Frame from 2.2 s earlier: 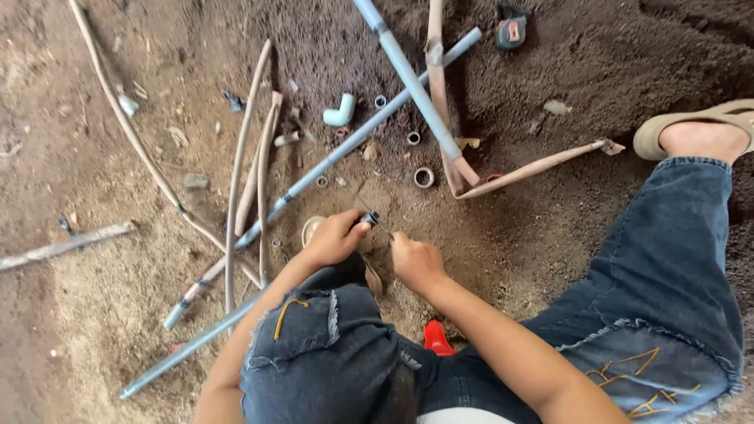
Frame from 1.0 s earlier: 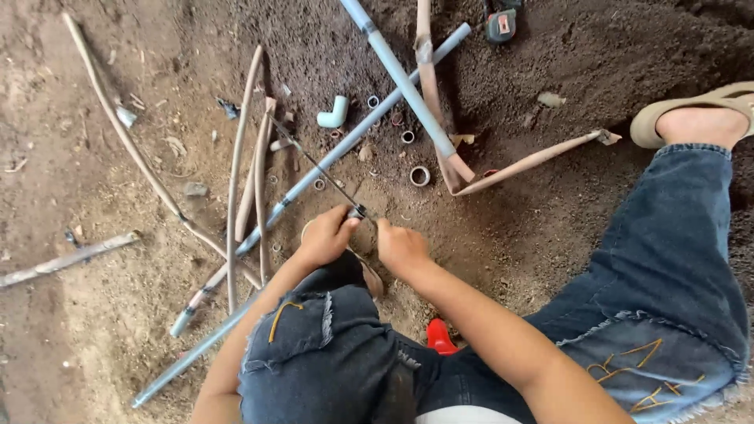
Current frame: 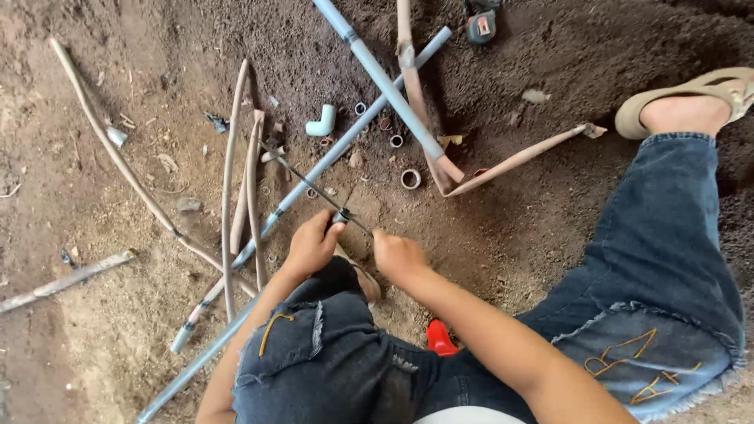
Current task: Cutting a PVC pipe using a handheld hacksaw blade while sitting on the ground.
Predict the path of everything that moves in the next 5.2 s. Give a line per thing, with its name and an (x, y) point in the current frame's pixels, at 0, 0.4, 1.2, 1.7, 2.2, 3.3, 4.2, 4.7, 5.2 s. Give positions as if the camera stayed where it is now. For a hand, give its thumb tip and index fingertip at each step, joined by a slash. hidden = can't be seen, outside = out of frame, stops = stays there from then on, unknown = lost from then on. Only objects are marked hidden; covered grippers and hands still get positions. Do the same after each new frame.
long blue-grey PVC pipe: (240, 319) (244, 318) (232, 317) (232, 316) (230, 321) (236, 327) (224, 320) (226, 340) (236, 327)
hacksaw blade with black taped grip: (318, 192) (321, 187) (355, 225) (361, 225) (357, 227) (341, 210) (455, 301) (330, 135) (366, 155)
left hand: (341, 227)/(340, 219) (343, 224)/(341, 216) (331, 218)/(325, 207) (337, 220)/(329, 207) (333, 222)/(325, 208) (344, 233)/(342, 220) (314, 213)/(320, 211) (344, 240)/(355, 233) (347, 243)/(359, 217)
right hand: (383, 243)/(381, 242) (385, 245)/(383, 247) (402, 271)/(406, 267) (414, 272)/(412, 268) (406, 271)/(409, 271) (397, 266)/(397, 263) (457, 312)/(459, 312) (370, 217)/(362, 220) (401, 226)/(391, 233)

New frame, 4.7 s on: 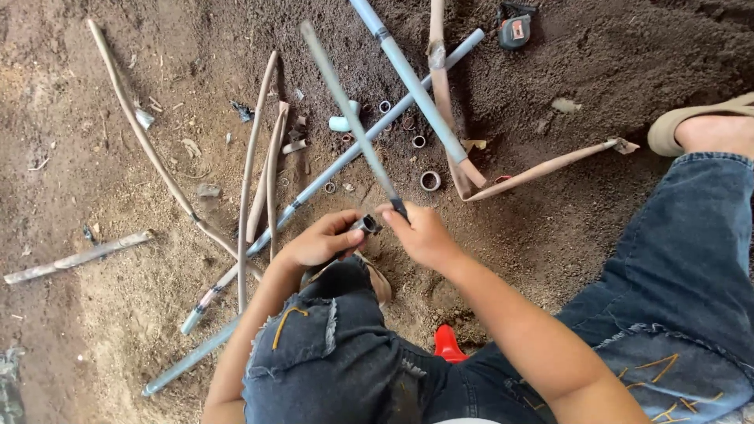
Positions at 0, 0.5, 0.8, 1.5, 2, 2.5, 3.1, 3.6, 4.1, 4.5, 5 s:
long blue-grey PVC pipe: (239, 322) (249, 310) (254, 302) (253, 301) (254, 303) (253, 301) (248, 309) (249, 307) (243, 308) stops
hacksaw blade with black taped grip: (357, 127) (390, 150) (356, 185) (357, 211) (365, 209) (372, 214) (384, 225) (372, 215) (350, 197) (332, 170) (333, 177)
left hand: (361, 234)/(372, 228) (364, 237)/(378, 212) (366, 230)/(363, 216) (363, 223)/(357, 217) (363, 224)/(357, 215) (366, 226)/(355, 213) (362, 217)/(354, 204) (361, 216)/(352, 202) (360, 218)/(352, 204) (358, 217)/(351, 202) (354, 215)/(345, 200)
right hand: (389, 212)/(381, 215) (420, 225)/(409, 230) (411, 255)/(407, 249) (419, 269)/(418, 252) (419, 269)/(417, 251) (421, 274)/(422, 265) (432, 279)/(434, 272) (418, 269)/(421, 270) (402, 259)/(407, 263) (384, 233)/(388, 235) (383, 235)/(389, 238)

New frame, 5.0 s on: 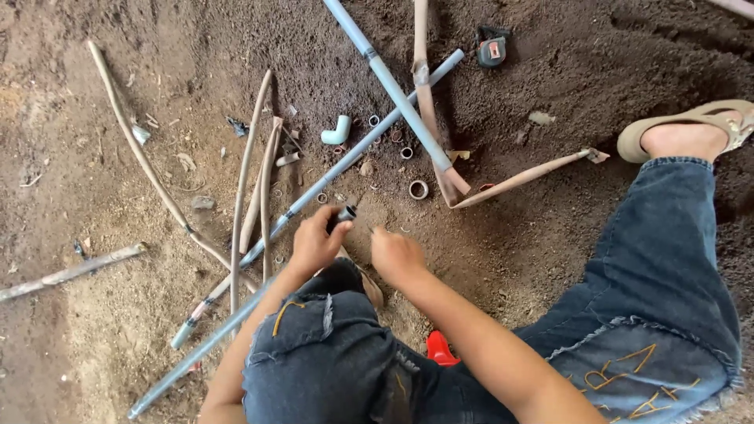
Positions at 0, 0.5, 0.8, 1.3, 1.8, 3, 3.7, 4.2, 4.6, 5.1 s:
long blue-grey PVC pipe: (242, 314) (240, 308) (234, 316) (224, 314) (230, 311) (237, 303) (240, 300) (250, 292) (248, 298) (243, 308)
hacksaw blade with black taped grip: (329, 186) (356, 190) (378, 160) (353, 140) (341, 154) (340, 158) (354, 165) (400, 165) (414, 161) (376, 153)
left hand: (350, 221)/(341, 208) (344, 221)/(336, 206) (349, 237)/(349, 224) (353, 236)/(361, 237) (349, 231)/(359, 236) (358, 234)/(367, 226) (362, 232)/(365, 222) (366, 230)/(355, 207) (361, 230)/(360, 210) (370, 241)/(358, 225)
right hand: (377, 241)/(383, 245) (396, 247)/(396, 250) (393, 224)/(398, 249) (371, 234)/(372, 230) (373, 238)/(376, 235) (371, 209)/(376, 239) (379, 210)/(377, 234) (400, 204)/(383, 223) (396, 215)/(394, 215) (371, 223)/(371, 215)

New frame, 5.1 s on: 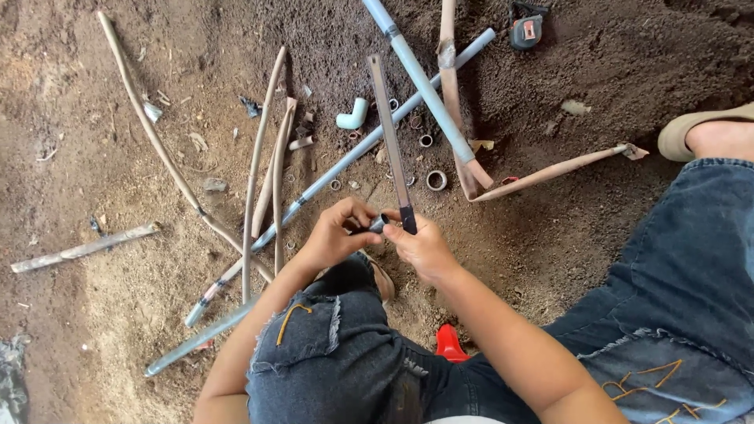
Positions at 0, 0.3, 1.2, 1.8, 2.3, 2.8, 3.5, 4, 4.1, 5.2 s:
long blue-grey PVC pipe: (251, 306) (252, 306) (258, 260) (249, 259) (248, 261) (273, 254) (271, 250) (271, 250) (271, 251) (273, 258)
hacksaw blade with black taped grip: (392, 146) (386, 143) (417, 131) (454, 184) (429, 212) (458, 183) (438, 195) (459, 169) (462, 166) (446, 156)
left hand: (383, 239)/(370, 223) (380, 237)/(382, 219) (386, 241)/(391, 206) (382, 234)/(369, 216) (370, 236)/(372, 211) (403, 223)/(412, 199) (405, 214)/(403, 198) (398, 224)/(408, 197) (397, 223)/(407, 196) (419, 254)/(407, 238)
right hand: (384, 222)/(384, 212) (388, 225)/(384, 207) (401, 217)/(406, 219) (455, 242)/(455, 255) (456, 255)/(459, 262) (459, 239)/(450, 249) (450, 250)/(431, 242) (436, 271)/(424, 237) (435, 270)/(423, 235) (416, 266)/(417, 264)

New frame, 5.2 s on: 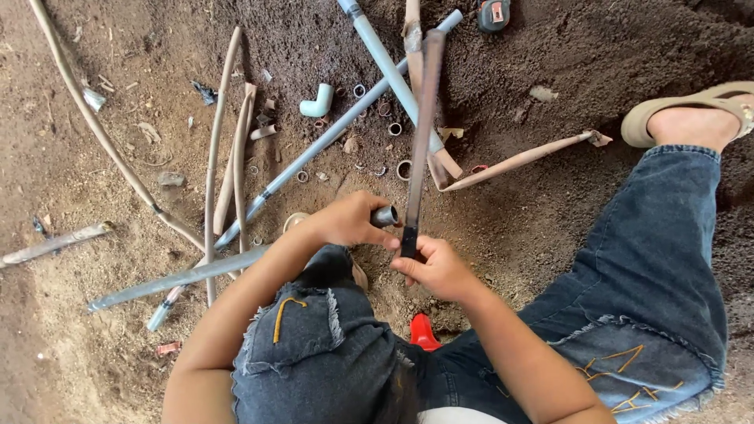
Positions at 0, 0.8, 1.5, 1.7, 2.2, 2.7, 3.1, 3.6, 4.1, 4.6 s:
long blue-grey PVC pipe: (243, 260) (236, 258) (236, 263) (232, 256) (233, 258) (233, 257) (229, 252) (244, 253) (234, 280) (234, 279)
hacksaw blade with black taped grip: (421, 147) (408, 174) (407, 183) (411, 199) (401, 206) (402, 220) (422, 230) (443, 175) (408, 167) (418, 173)
left hand: (397, 249)/(384, 232) (398, 234)/(393, 216) (394, 234)/(387, 232) (386, 223)/(382, 222) (393, 220)/(384, 222) (388, 224)/(384, 222) (383, 215)/(379, 212) (389, 209)/(402, 181) (375, 199)/(371, 193) (370, 204)/(373, 189)
right hand: (394, 260)/(395, 258) (389, 283)/(384, 269) (396, 272)/(393, 277) (404, 286)/(400, 290) (401, 294)/(396, 295) (405, 308)/(405, 312) (429, 315)/(429, 318) (425, 267)/(416, 262) (420, 250)/(405, 249) (425, 249)/(413, 249)

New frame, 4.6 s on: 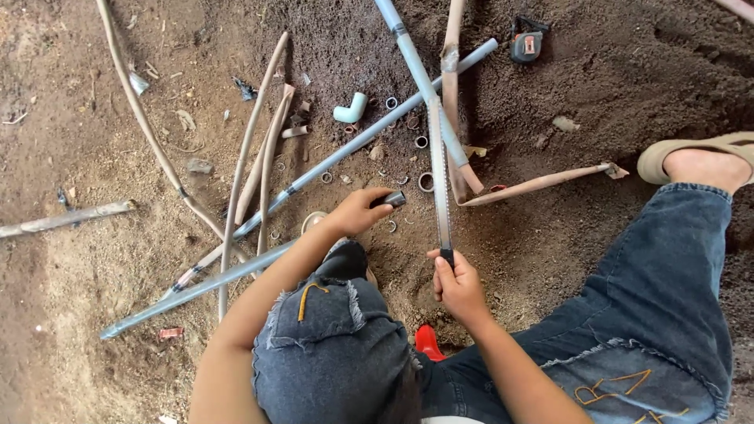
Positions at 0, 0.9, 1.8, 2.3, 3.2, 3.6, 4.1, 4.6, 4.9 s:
hacksaw blade with black taped grip: (441, 185) (451, 190) (428, 176) (405, 182) (388, 193) (384, 187) (375, 171) (363, 155) (391, 197)
left hand: (391, 209)/(394, 196) (394, 214)/(394, 209) (386, 223)/(397, 200) (386, 225)/(392, 200) (391, 204)/(382, 214) (391, 203)/(382, 214) (388, 199)/(379, 208) stops
right hand: (440, 257)/(427, 257) (427, 259)/(422, 251) (429, 251)/(418, 256) (423, 256)/(418, 255) (421, 258)/(425, 248) (419, 251)/(422, 243) (418, 238)/(415, 232) (408, 222)/(406, 223) (435, 260)/(432, 256)

